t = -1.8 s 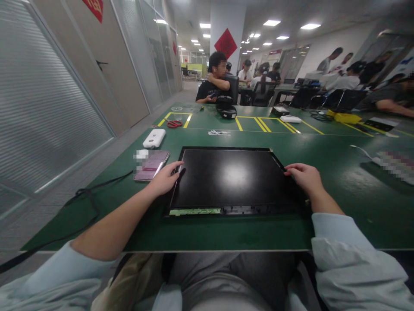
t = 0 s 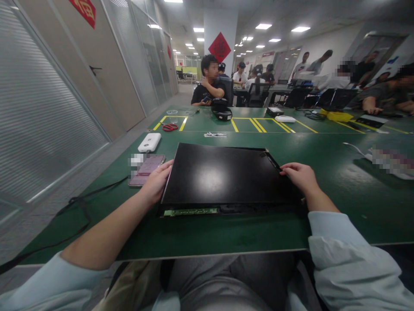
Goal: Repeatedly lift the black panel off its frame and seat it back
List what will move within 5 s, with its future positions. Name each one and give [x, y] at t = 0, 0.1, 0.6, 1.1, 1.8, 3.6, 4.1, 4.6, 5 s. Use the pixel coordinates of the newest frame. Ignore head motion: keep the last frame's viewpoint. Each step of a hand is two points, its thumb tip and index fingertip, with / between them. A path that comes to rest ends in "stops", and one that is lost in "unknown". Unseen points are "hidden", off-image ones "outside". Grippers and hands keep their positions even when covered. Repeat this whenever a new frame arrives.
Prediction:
black flat display panel: [225, 175] [225, 175] [225, 173] [229, 169] [230, 163] hidden [298, 153] [282, 149] [263, 154]
left hand: [178, 168]/[178, 159] [177, 168]/[179, 159] [179, 169]/[181, 156] [181, 170]/[181, 152] [173, 166]/[173, 155] [187, 182]/[189, 168] [187, 183]/[190, 170] [186, 178]/[186, 162] [174, 162]/[176, 158]

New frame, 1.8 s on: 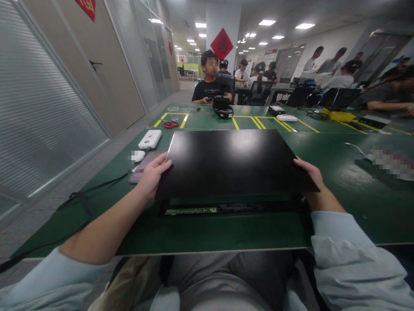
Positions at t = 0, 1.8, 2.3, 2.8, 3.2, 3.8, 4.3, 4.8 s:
black flat display panel: [232, 161] hidden [301, 151] [285, 147] [265, 152] [235, 160] [228, 166] [226, 168]
left hand: [174, 163]/[174, 151] [188, 179]/[190, 165] [188, 180]/[192, 167] [187, 175]/[187, 159] [175, 158]/[177, 154] [181, 167]/[183, 155] [177, 170]/[175, 160] [178, 172]/[175, 160]

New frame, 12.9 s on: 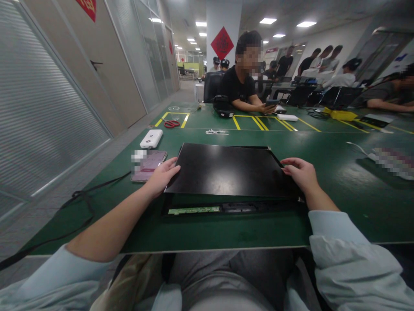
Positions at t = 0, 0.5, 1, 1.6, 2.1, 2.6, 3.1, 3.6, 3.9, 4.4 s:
left hand: [181, 168]/[181, 157] [181, 167]/[182, 158] [183, 168]/[182, 158] [183, 169]/[178, 157] [184, 168]/[180, 158] [183, 169]/[183, 159] [184, 172]/[181, 165] [186, 176]/[183, 169] stops
right hand: [285, 168]/[282, 163] [285, 168]/[282, 163] [286, 166]/[282, 162] [281, 173]/[278, 168] [282, 174]/[276, 168] [282, 174]/[277, 168] [279, 173]/[276, 168] [279, 173]/[276, 168] [280, 173]/[277, 168] [285, 176]/[277, 168]

